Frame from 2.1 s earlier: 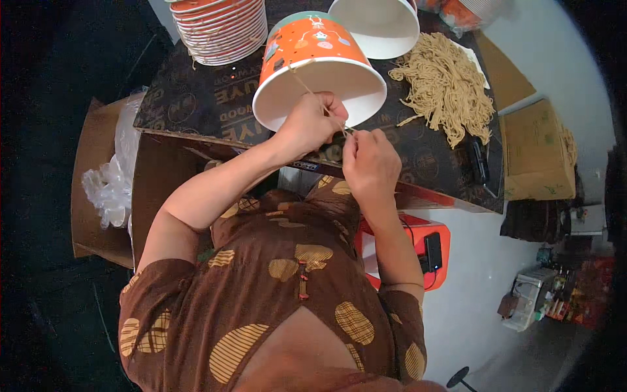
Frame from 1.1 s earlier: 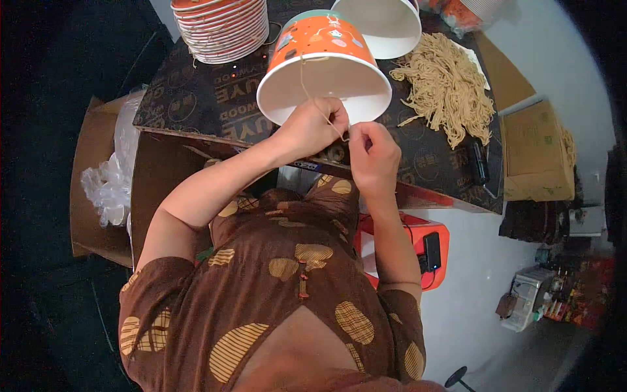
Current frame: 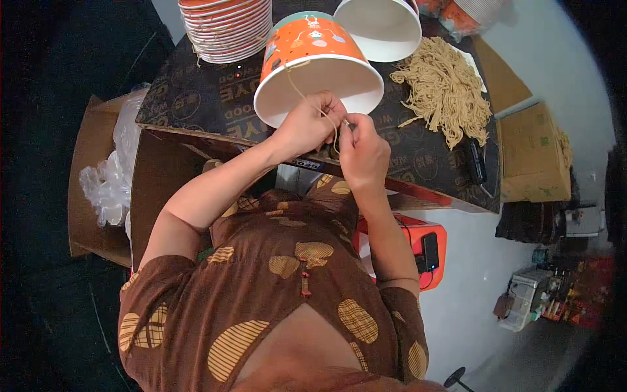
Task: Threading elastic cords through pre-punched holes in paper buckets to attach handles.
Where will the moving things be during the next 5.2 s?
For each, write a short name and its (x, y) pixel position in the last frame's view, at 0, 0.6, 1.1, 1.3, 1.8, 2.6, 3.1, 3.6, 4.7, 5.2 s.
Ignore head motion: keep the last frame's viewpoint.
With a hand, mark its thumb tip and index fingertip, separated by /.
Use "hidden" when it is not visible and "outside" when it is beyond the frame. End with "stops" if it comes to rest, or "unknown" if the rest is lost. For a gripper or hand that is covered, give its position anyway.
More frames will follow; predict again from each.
orange printed paper bucket: (317, 69) (312, 67) (317, 68) (316, 68) (316, 68) (320, 68) (319, 69) (333, 73) outside outside
tan elastic cord: (324, 115) (315, 118) (316, 114) (315, 114) (314, 113) (318, 115) (326, 123) (331, 148) hidden hidden
left hand: (345, 110)/(342, 119) (330, 120)/(332, 118) (333, 122)/(328, 123) (333, 120)/(329, 123) (333, 121)/(329, 124) (330, 125)/(326, 128) (324, 114)/(322, 120) (290, 150)/(290, 150) unknown
right hand: (345, 125)/(351, 120) (348, 121)/(350, 122) (340, 123)/(346, 121) (339, 125)/(343, 122) (340, 128)/(342, 124) (340, 124)/(340, 125) (348, 143)/(351, 143) (372, 114)/(367, 127) (413, 134)/(407, 129) (404, 139)/(404, 134)

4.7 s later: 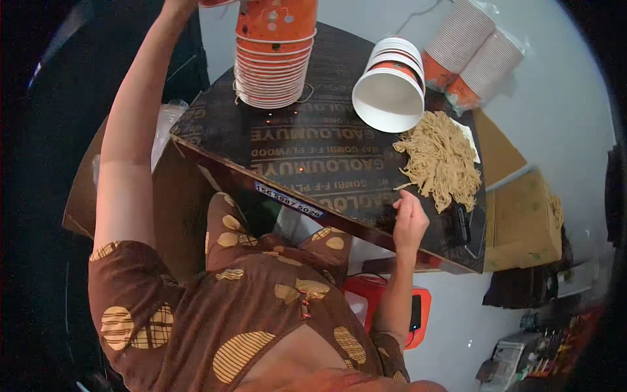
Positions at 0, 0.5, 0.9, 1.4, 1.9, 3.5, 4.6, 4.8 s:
orange printed paper bucket: (219, 3) (285, 4) (287, 23) (305, 39) stops
orange printed paper bucket: (389, 97) (389, 97) (389, 97) (389, 97) (386, 98) (404, 96) (332, 141) (329, 124)
right hand: (405, 197)/(400, 193) (396, 200)/(396, 197) (395, 200)/(396, 197) (394, 200)/(395, 196) (392, 201)/(393, 198) (394, 200)/(394, 197) (428, 188)/(422, 177) (428, 187)/(425, 179)

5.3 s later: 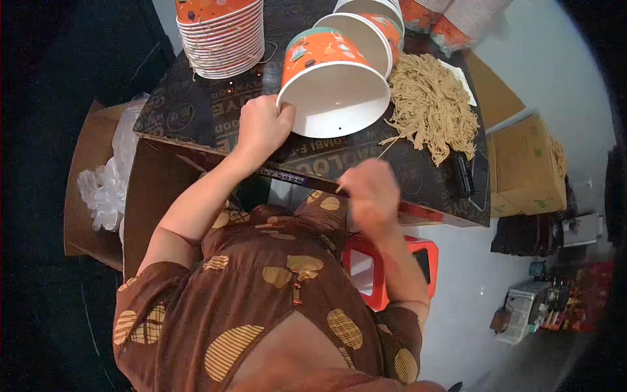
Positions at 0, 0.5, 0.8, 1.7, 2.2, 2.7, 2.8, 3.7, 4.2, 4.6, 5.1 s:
orange printed paper bucket: (331, 84) (334, 63) (329, 63) (352, 98) stops
tan elastic cord: (382, 154) (375, 137) (386, 155) (396, 143) (383, 149) (382, 165) (379, 168) (361, 163) (378, 184) (398, 174) (379, 184)
left hand: (286, 103)/(282, 109) (299, 92)/(304, 102) (294, 93)/(298, 102) (383, 176)/(395, 160) (378, 160)/(377, 176) (365, 189)/(362, 206) (355, 201)/(351, 219) (324, 190)/(317, 190) (314, 206)/(310, 215) (333, 209)/(333, 212) (336, 193)/(339, 194)
right hand: (347, 187)/(346, 182) (381, 143)/(377, 134) (404, 144)/(403, 141) (387, 168)/(384, 157) (411, 118)/(445, 101) (424, 108)/(446, 100) (425, 106)/(446, 99) (425, 103)/(449, 106) (438, 103)/(455, 103) (357, 183)/(351, 162) (347, 210)/(347, 205)

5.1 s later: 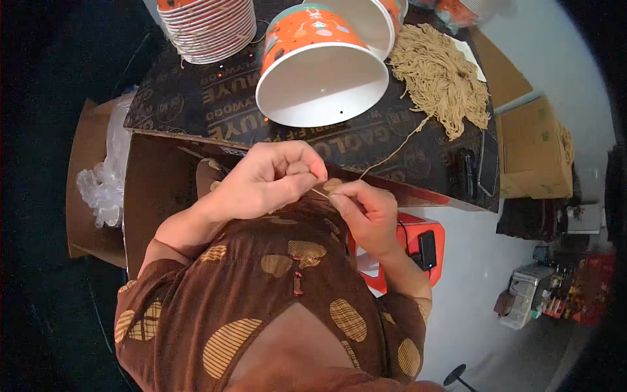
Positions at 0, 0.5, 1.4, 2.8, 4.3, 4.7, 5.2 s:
orange printed paper bucket: (319, 67) (319, 67) (319, 67) (319, 59) (319, 70) (321, 86) (307, 73)
tan elastic cord: (368, 170) (360, 182) (370, 179) (369, 176) (350, 177) stops
left hand: (315, 182)/(320, 183) (315, 189)/(313, 191) (326, 163)/(330, 178) (291, 92)/(296, 93) (284, 97)/(293, 100) (295, 167)/(279, 172) (324, 114)/(332, 105)
right hand: (334, 199)/(333, 193) (327, 209)/(321, 210) (386, 199)/(387, 175) (418, 168)/(411, 173) (375, 122)/(374, 123) (367, 110)/(369, 132) (348, 111)/(354, 125)

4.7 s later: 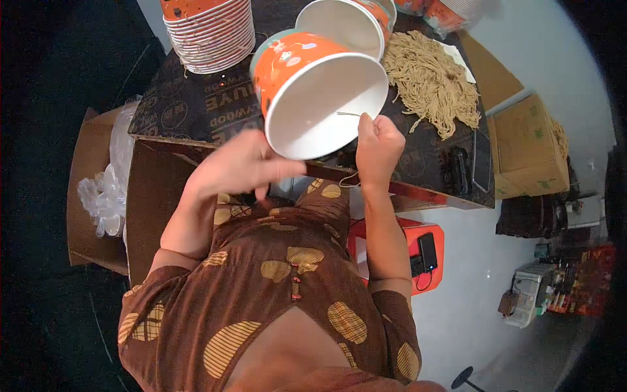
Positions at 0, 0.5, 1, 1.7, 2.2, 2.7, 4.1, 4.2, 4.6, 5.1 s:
orange printed paper bucket: (320, 93) (307, 81) (309, 80) (328, 84) (334, 90) (331, 87) (325, 89) stops
tan elastic cord: (346, 179) (345, 179) (346, 180) (348, 137) (350, 145) (345, 149) (332, 160) stops
left hand: (297, 169)/(282, 176) (323, 120)/(331, 111) (330, 121)/(326, 120) (338, 130)/(331, 133) (355, 131)/(345, 140) (351, 133)/(342, 143) (339, 140)/(339, 140) stops
right hand: (364, 115)/(367, 136) (346, 117)/(352, 130) (346, 118)/(353, 127) (354, 146)/(354, 138) (356, 148)/(358, 144) (349, 156)/(353, 153) (352, 146)/(353, 135) (349, 146)/(350, 135) (345, 143)/(347, 142) (344, 151)/(347, 146)

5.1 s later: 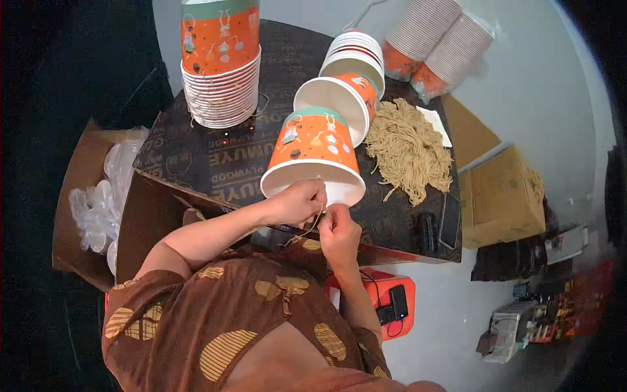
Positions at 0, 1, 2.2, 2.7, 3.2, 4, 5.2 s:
orange printed paper bucket: (313, 159) (307, 154) (313, 155) (309, 154) (304, 149) stops
tan elastic cord: (313, 223) (311, 223) (309, 221) (306, 222) (309, 218) (310, 219) (319, 200)
left hand: (322, 207)/(319, 207) (319, 205)/(319, 201) (316, 198)/(316, 196) (309, 194)/(309, 194) (315, 197)/(307, 201) (315, 193)/(316, 196) (314, 189)/(318, 194)
right hand: (326, 215)/(329, 211) (329, 206)/(331, 200) (326, 205)/(331, 203) (327, 213)/(329, 211) (328, 208)/(328, 204) (320, 203)/(326, 204) (321, 201)/(326, 202)

